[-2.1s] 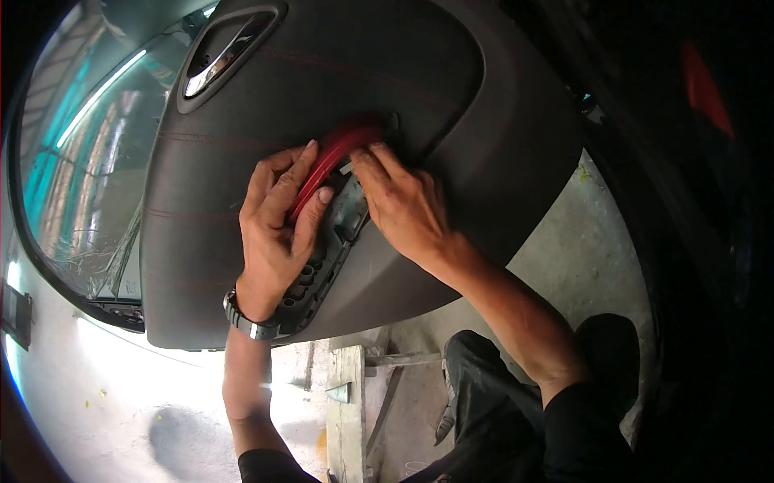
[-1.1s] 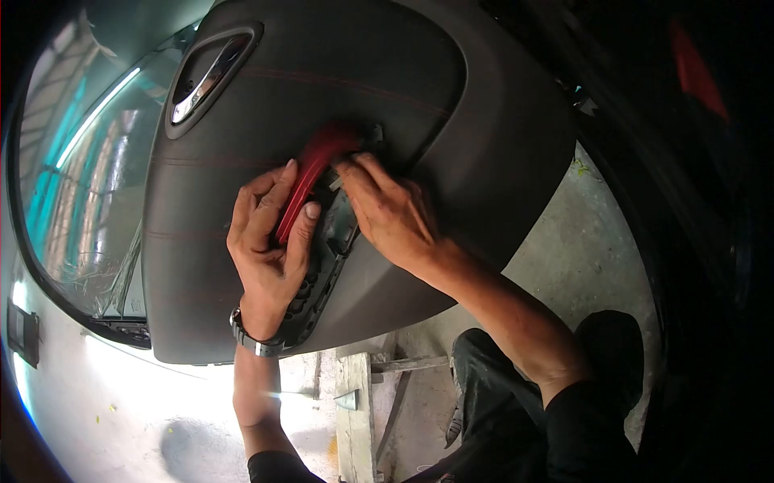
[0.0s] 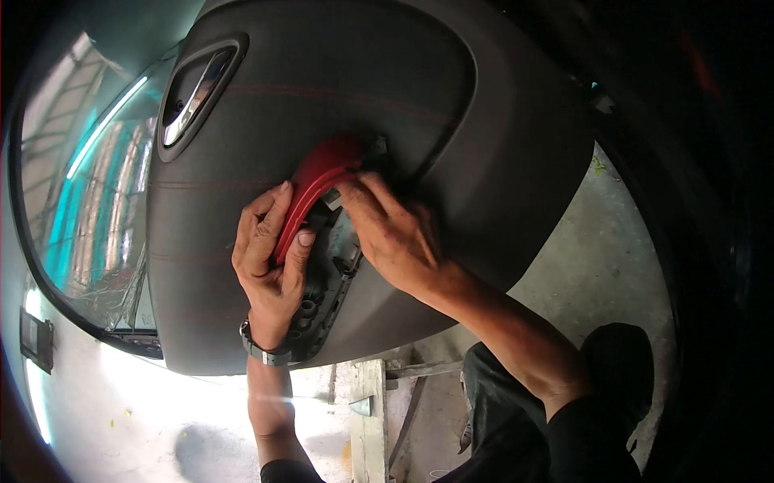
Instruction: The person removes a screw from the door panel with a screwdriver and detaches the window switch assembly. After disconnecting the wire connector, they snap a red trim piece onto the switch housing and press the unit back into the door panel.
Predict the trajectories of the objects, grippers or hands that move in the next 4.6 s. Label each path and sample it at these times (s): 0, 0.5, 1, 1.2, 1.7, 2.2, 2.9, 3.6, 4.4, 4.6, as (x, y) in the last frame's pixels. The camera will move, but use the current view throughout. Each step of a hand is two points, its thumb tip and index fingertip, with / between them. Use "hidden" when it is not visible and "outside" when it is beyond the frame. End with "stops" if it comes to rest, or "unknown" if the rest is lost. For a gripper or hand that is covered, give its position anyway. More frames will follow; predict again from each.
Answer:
red window switch trim assembly: (314, 180) (311, 181) (308, 184) (310, 179) (318, 179) (328, 174) (330, 168) (327, 168) (332, 171) (323, 177)
left hand: (312, 227)/(290, 183) (310, 228)/(283, 188) (306, 224)/(289, 194) (304, 217)/(289, 187) (304, 222)/(292, 188) (321, 212)/(307, 181) (307, 211)/(303, 188) (294, 210)/(303, 193) (322, 209)/(310, 187) (304, 210)/(288, 190)
right hand: (357, 207)/(340, 177) (353, 210)/(328, 187) (351, 210)/(331, 188) (357, 206)/(333, 181) (347, 211)/(332, 187) (347, 210)/(341, 167) (342, 221)/(338, 171) (328, 248)/(340, 171) (342, 241)/(347, 171) (336, 242)/(336, 180)

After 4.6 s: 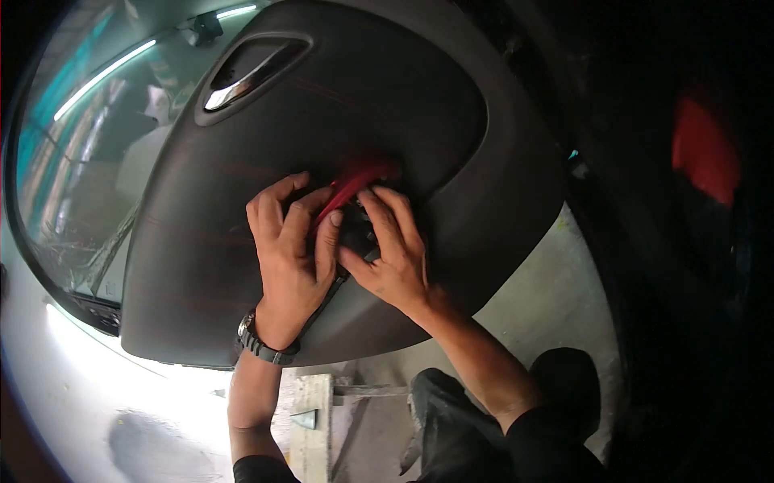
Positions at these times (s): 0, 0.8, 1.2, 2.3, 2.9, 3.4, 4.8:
red window switch trim assembly: (351, 186) (325, 214) (316, 211) (328, 226) (308, 225) (312, 227) (333, 209)
left hand: (330, 210)/(322, 189) (303, 272)/(281, 239) (287, 255)/(264, 225) (304, 286)/(256, 244) (292, 289)/(265, 255) (290, 283)/(278, 262) (302, 263)/(294, 243)
right hand: (341, 247)/(362, 191) (376, 195)/(373, 149) (381, 177)/(360, 149) (385, 196)/(383, 150) (348, 200)/(358, 154) (361, 202)/(347, 158) (386, 182)/(375, 150)

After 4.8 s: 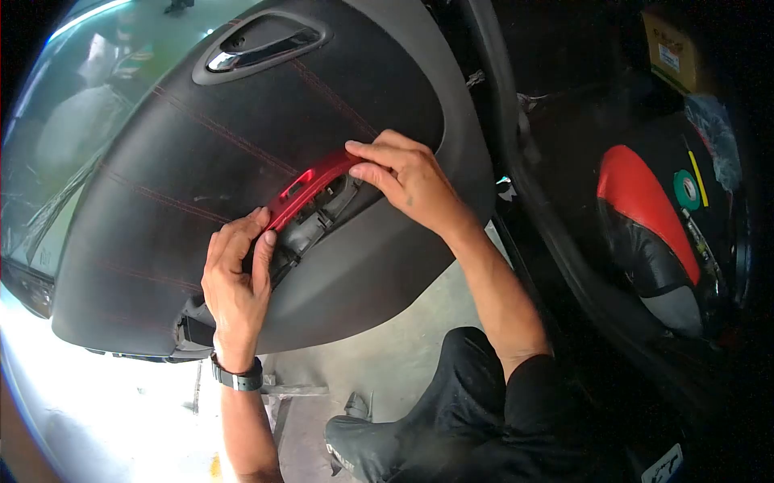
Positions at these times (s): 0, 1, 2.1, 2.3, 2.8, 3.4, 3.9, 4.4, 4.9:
red window switch trim assembly: (307, 187) (323, 177) (348, 165) (346, 166) (353, 166) (352, 165) (350, 164) (348, 165) (344, 162)
left hand: (269, 234)/(264, 215) (288, 220)/(291, 194) (327, 188)/(339, 156) (330, 185)/(337, 155) (327, 182)/(358, 151) (325, 182)/(354, 151) (329, 182)/(349, 151) (340, 181)/(342, 148) (334, 173)/(341, 146)
right hand: (357, 170)/(352, 142) (380, 153)/(372, 136) (423, 256)/(422, 240) (437, 279)/(437, 262) (422, 301)/(419, 280) (428, 296)/(424, 276) (424, 298)/(419, 280) (466, 292)/(428, 284) (461, 294)/(432, 276)

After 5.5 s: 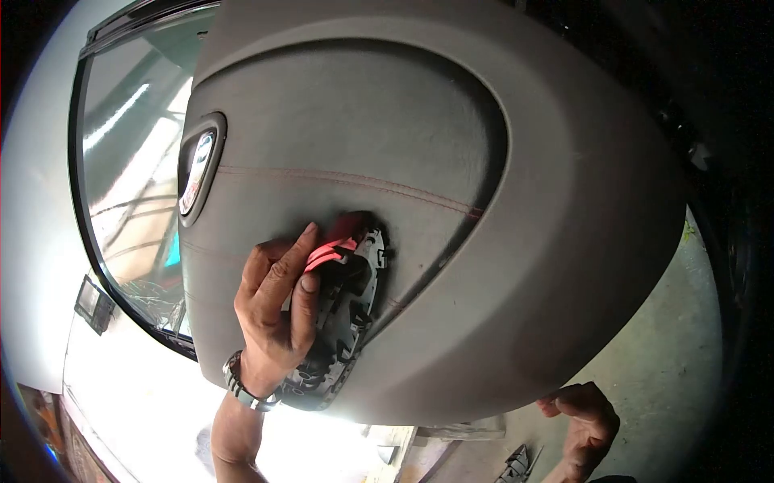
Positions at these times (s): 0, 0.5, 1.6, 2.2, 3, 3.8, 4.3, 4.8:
red window switch trim assembly: (330, 245) (323, 243) (322, 242) (326, 240) (329, 240) (323, 240) (327, 248) (314, 244)
right hand: (579, 459)/(559, 400) (584, 463)/(564, 400) (526, 470)/(510, 419) (330, 348)/(354, 253) (345, 348)/(343, 274) (361, 354)/(374, 256) (363, 363)/(364, 265) (391, 389)/(363, 323)

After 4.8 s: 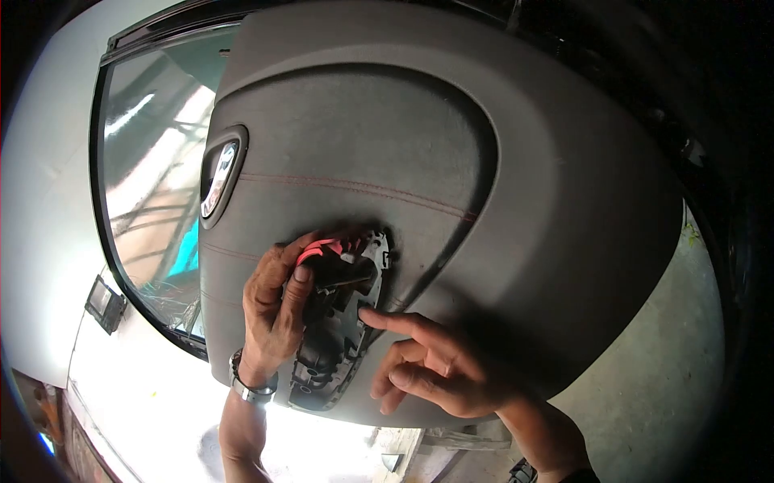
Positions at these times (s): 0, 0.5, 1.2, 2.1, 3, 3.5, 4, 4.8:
red window switch trim assembly: (324, 246) (323, 245) (326, 245) (324, 264) (298, 293) (296, 294) (299, 295) (278, 322)
left hand: (305, 264)/(315, 238) (305, 261)/(311, 235) (311, 273)/(307, 233) (321, 314)/(301, 264) (292, 319)/(288, 301) (289, 324)/(286, 309) (291, 321)/(293, 303) (288, 356)/(269, 325)
right hand: (388, 376)/(366, 318) (411, 390)/(380, 336) (380, 385)/(365, 341) (435, 298)/(424, 263) (317, 267)/(306, 249) (319, 270)/(296, 256) (308, 288)/(307, 268) (286, 319)/(281, 292)

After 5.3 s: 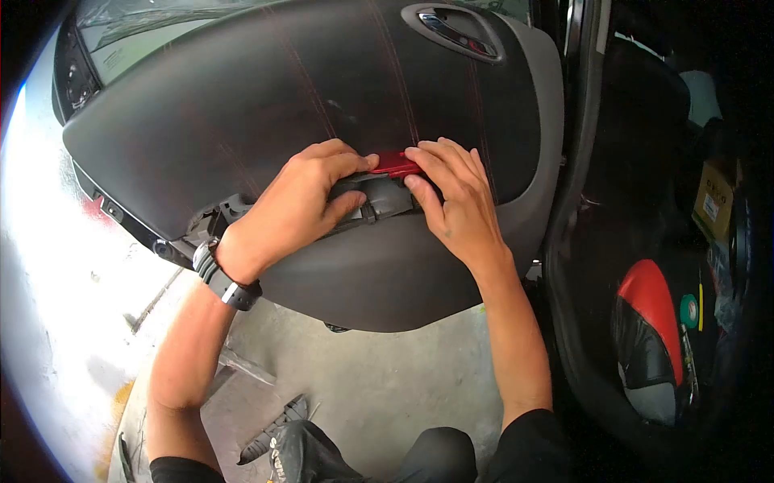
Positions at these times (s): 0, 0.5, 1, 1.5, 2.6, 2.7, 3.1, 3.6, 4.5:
red window switch trim assembly: (399, 163) (383, 168) (456, 164) (452, 162) (369, 162) (371, 162) (385, 163) (379, 165) (367, 167)
left hand: (362, 199)/(371, 162) (354, 213)/(362, 168) (348, 205)/(343, 174) (342, 211)/(319, 195) (312, 360)/(301, 332) (325, 372)/(315, 347) (289, 253)/(270, 203) (311, 221)/(286, 179) (347, 193)/(340, 175)
right hand: (413, 178)/(410, 151) (388, 181)/(384, 162) (375, 174)/(371, 171) (370, 173)/(374, 172) (386, 181)/(369, 149) (386, 182)/(372, 147) (404, 186)/(380, 144) (402, 192)/(369, 146) (388, 177)/(366, 155)

